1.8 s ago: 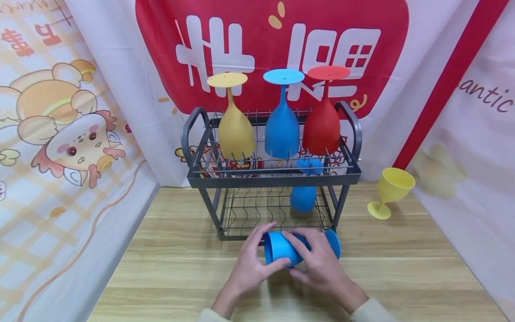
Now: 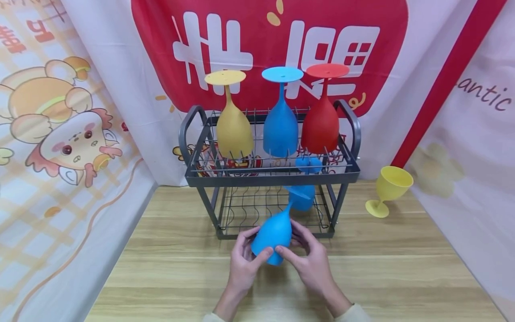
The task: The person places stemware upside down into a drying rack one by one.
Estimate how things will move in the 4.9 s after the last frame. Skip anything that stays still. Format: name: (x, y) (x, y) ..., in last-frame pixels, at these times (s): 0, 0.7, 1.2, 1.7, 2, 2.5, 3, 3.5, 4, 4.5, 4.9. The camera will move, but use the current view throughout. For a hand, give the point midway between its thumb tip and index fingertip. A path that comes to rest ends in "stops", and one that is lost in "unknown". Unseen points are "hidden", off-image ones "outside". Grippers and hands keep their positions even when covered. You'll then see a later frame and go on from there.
blue plastic goblet: (277, 230) (280, 232) (282, 226) (278, 215) (274, 205) (272, 198) (274, 196) stops
left hand: (261, 237) (254, 237) (212, 223) stops
right hand: (279, 232) (278, 234) (280, 228) (276, 215) (273, 208) (269, 201) (271, 199) (275, 198) (275, 199) (278, 203) (286, 214)

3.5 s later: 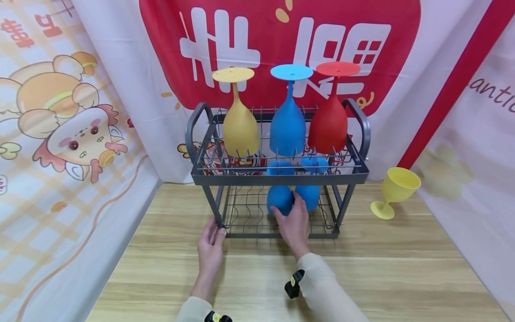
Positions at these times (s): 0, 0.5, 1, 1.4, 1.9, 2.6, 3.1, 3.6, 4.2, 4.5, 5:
yellow plastic goblet: (397, 191) (397, 191) (397, 191) (397, 191) (397, 191) (397, 191) (397, 191) (396, 190) (396, 191) (395, 191) (393, 201)
right hand: (279, 197) (280, 198) (283, 202) (291, 214) (319, 226) (373, 211) (396, 197) (393, 189) (394, 188) (390, 186) (390, 195)

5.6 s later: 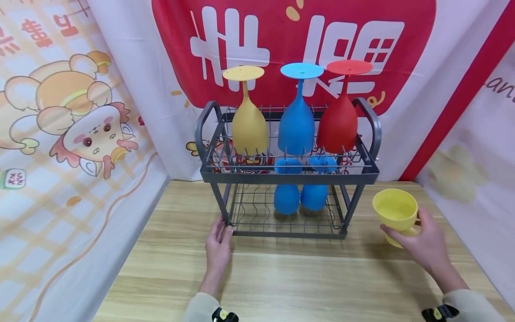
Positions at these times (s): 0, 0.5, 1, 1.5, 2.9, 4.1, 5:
yellow plastic goblet: (396, 216) (376, 226) (356, 232) (326, 235) (291, 227) (295, 233) (288, 229)
left hand: (223, 220) (223, 220) (224, 223) (273, 233) (269, 228) (275, 239) (223, 215)
right hand: (388, 215) (365, 224) (352, 231) (319, 236) (295, 239) (291, 235) (283, 232)

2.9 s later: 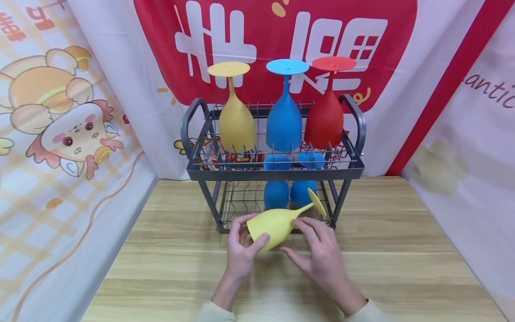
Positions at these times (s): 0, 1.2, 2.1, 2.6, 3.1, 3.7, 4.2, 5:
yellow plastic goblet: (280, 224) (284, 229) (277, 226) (264, 218) (249, 205) (246, 197) (247, 195) (245, 193)
left hand: (258, 225) (264, 236) (212, 213) stops
right hand: (285, 235) (280, 231) (273, 228) (260, 222) (246, 205) (244, 199) stops

